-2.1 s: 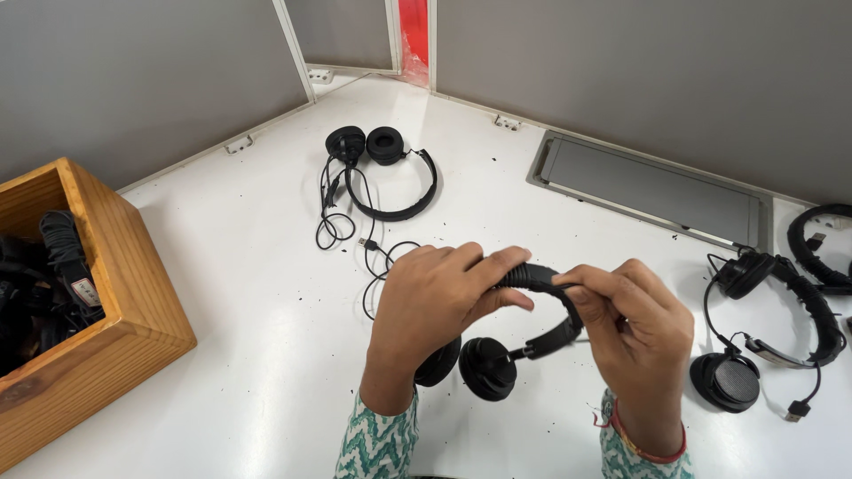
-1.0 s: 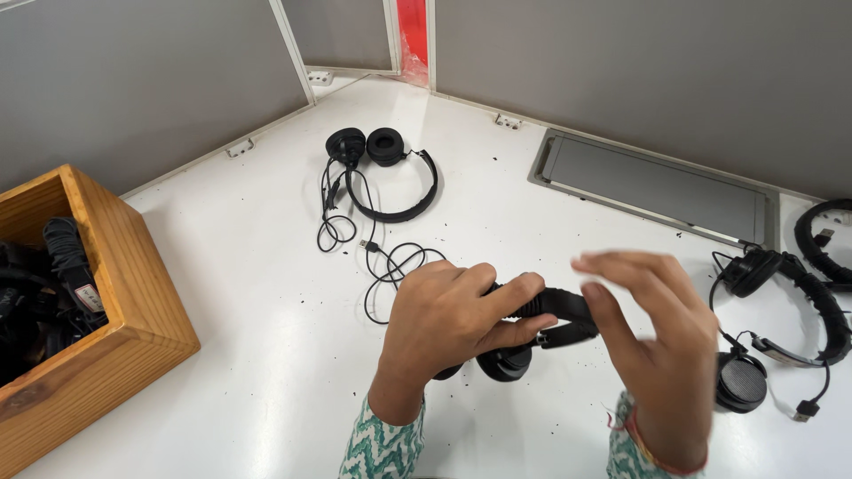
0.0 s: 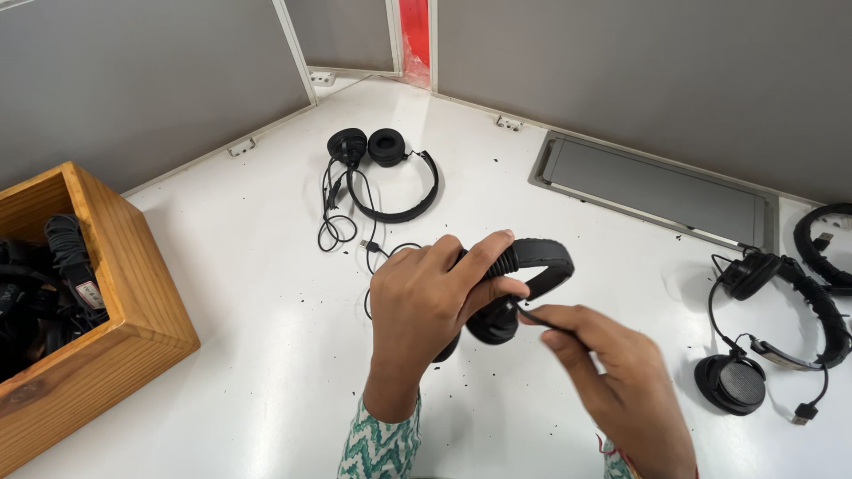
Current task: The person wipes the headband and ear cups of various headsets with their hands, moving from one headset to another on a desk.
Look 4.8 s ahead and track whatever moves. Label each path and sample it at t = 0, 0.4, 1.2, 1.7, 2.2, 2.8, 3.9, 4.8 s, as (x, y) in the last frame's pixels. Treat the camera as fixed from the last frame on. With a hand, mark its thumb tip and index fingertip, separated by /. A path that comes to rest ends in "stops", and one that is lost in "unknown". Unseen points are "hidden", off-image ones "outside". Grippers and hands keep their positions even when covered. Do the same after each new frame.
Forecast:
black headset with cable-wrapped headband: (503, 282) (512, 317) (524, 346) (514, 318) (516, 295) (509, 294) (524, 332) (516, 334)
left hand: (524, 280)/(499, 233) (544, 311)/(524, 260) (556, 349)/(533, 299) (542, 308)/(521, 270) (536, 294)/(509, 251) (534, 285)/(519, 243) (557, 332)/(527, 289) (547, 333)/(548, 279)
right hand: (545, 330)/(538, 311) (591, 304)/(583, 296) (555, 296)/(551, 294) (604, 323)/(599, 318) (507, 342)/(534, 268) (542, 323)/(536, 296) (559, 280)/(556, 272) (563, 324)/(553, 304)

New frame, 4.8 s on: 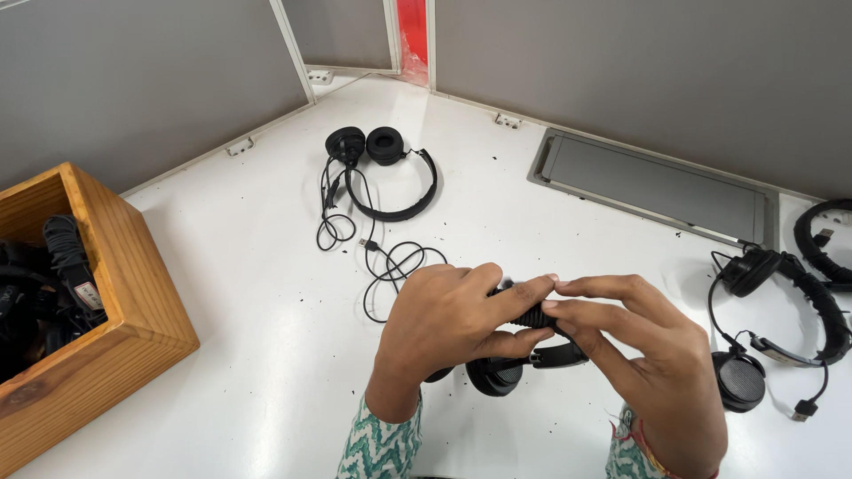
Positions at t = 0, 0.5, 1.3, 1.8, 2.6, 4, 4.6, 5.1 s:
black headset with cable-wrapped headband: (516, 333) (522, 333) (516, 328) (511, 307) (509, 292) (520, 321) (529, 323) (516, 316)
left hand: (548, 332)/(549, 277) (553, 342)/(529, 288) (551, 322)/(538, 276) (537, 291)/(514, 253) (529, 277)/(500, 243) (540, 315)/(517, 286) (539, 321)/(537, 290) (534, 303)/(520, 273)
right hand: (564, 322)/(555, 302) (565, 316)/(560, 301) (574, 297)/(554, 282) (578, 291)/(576, 265) (496, 323)/(514, 310) (552, 292)/(556, 280) (554, 282)/(537, 273) (526, 333)/(534, 257)

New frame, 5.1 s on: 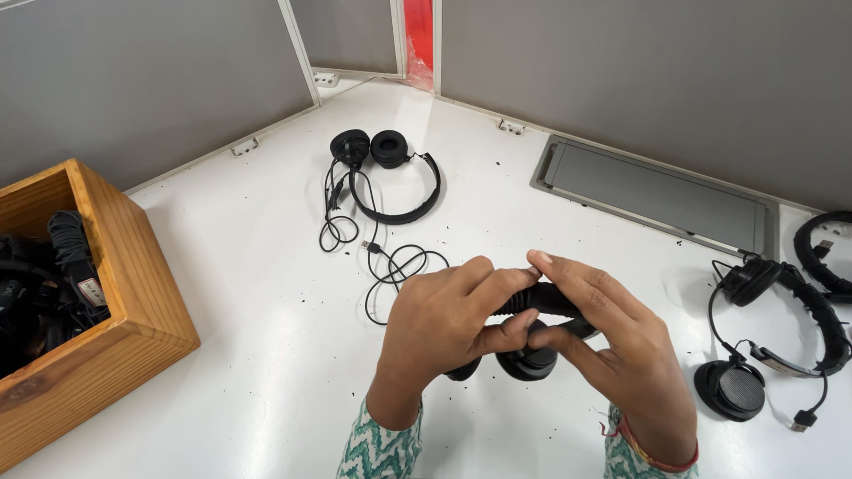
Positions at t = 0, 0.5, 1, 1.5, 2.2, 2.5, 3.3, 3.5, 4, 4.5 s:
black headset with cable-wrapped headband: (519, 319) (520, 324) (492, 289) (520, 192) (479, 124) (489, 129) (562, 142) (700, 232) stops
left hand: (538, 306)/(524, 276) (540, 307)/(523, 268) (454, 280)/(429, 230) (458, 242)/(445, 191) (437, 171)/(435, 159) (437, 175)/(439, 162) (454, 164)/(465, 160) (442, 162)/(455, 156) (394, 168)/(407, 162) (362, 180)/(375, 174)
right hand: (529, 336)/(538, 261) (537, 304)/(543, 277) (519, 248)/(520, 217) (564, 127)/(570, 103) (538, 91)/(538, 82) (546, 104)/(548, 96) (645, 122)/(647, 113) (687, 113)/(679, 110) (498, 172)/(490, 167) (483, 229)/(482, 214)

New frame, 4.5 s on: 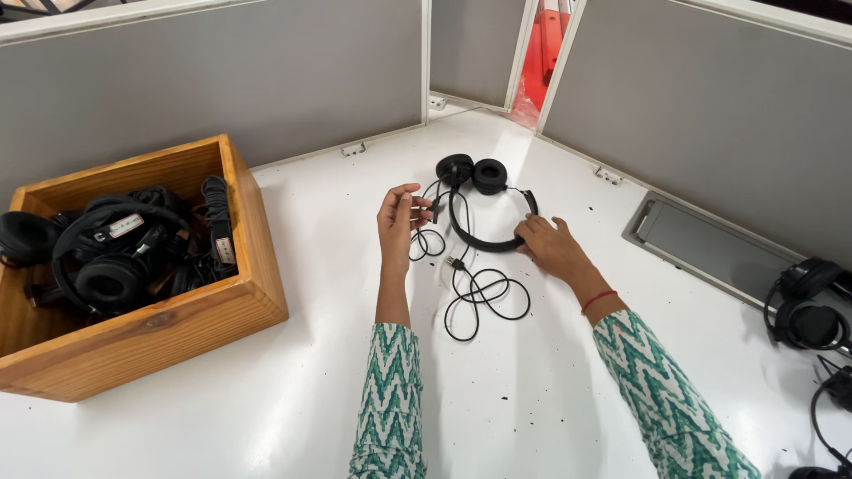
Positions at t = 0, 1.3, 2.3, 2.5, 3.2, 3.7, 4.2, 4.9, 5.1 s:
black boAt headset with microphone and loose cable: (486, 202) (569, 236) (601, 231) (603, 239) (511, 240) (532, 227) (531, 266) (518, 260) (505, 257)
left hand: (406, 193)/(419, 189) (492, 241)/(483, 199) (499, 265)/(490, 211) (519, 257)/(503, 213) (439, 218)/(447, 229) (433, 214)/(449, 226) (480, 247)/(474, 246) (494, 252)/(475, 198) (496, 244)/(462, 221)
right hand: (519, 251)/(520, 235) (699, 210)/(661, 210) (751, 248)/(723, 248) (730, 247)/(701, 239) (531, 320)/(526, 301) (471, 305)/(504, 248) (484, 306)/(512, 231) (490, 355)/(518, 254) (538, 311)/(559, 264)

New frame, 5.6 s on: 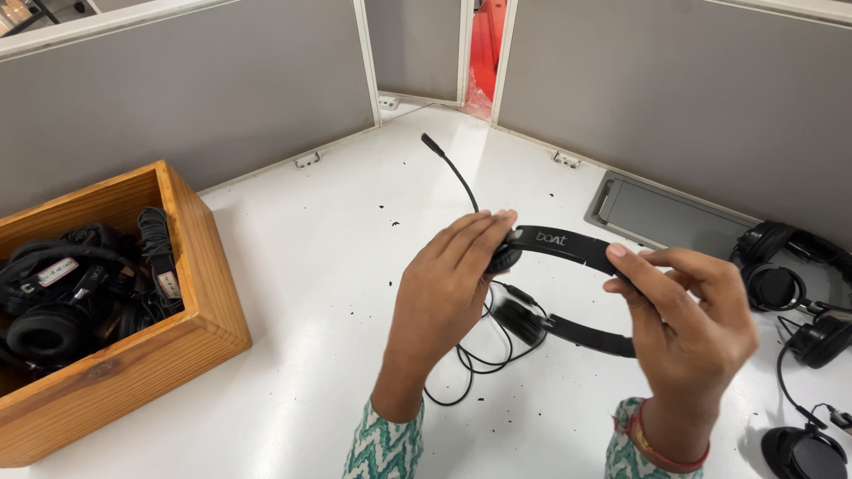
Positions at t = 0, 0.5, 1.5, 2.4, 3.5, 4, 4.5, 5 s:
black boAt headset with microphone and loose cable: (572, 282) (570, 310) (483, 277) (521, 284) (549, 320) (465, 279) (499, 280) (562, 290)
left hand: (494, 261)/(510, 212) (516, 282)/(511, 243) (425, 214)/(410, 198) (458, 231)/(443, 217) (515, 284)/(504, 246) (483, 242)/(461, 204) (505, 253)/(474, 203) (510, 275)/(498, 237)
right hand: (607, 267)/(621, 247) (593, 262)/(606, 242) (468, 336)/(462, 292) (473, 316)/(468, 315) (557, 261)/(575, 250) (494, 351)/(490, 333) (538, 306)/(555, 270) (612, 239)/(629, 253)

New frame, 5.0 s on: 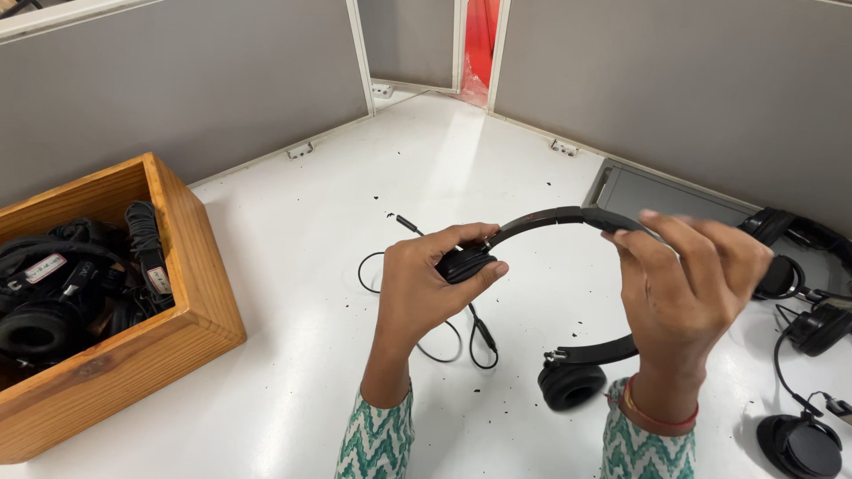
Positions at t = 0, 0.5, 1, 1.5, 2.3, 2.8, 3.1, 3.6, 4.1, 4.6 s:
black boAt headset with microphone and loose cable: (559, 279) (561, 264) (542, 273) (540, 271) (562, 272) (633, 246) (665, 249) (685, 246) (688, 252) (698, 245)
left hand: (506, 265)/(494, 226) (504, 253)/(496, 206) (490, 233)/(485, 197) (479, 222)/(478, 190) (523, 250)/(526, 211) (540, 315)/(529, 254) (541, 274)/(524, 217) (528, 310)/(527, 286) (563, 324)/(549, 306) (452, 265)/(431, 258)
right hand: (611, 227)/(628, 241) (556, 244)/(586, 207) (498, 341)/(501, 292) (499, 327)/(513, 251) (557, 293)/(540, 211) (677, 216)/(635, 184) (736, 211)/(690, 204) (768, 221)/(724, 218) (770, 227)/(728, 225) (677, 224)/(658, 217)

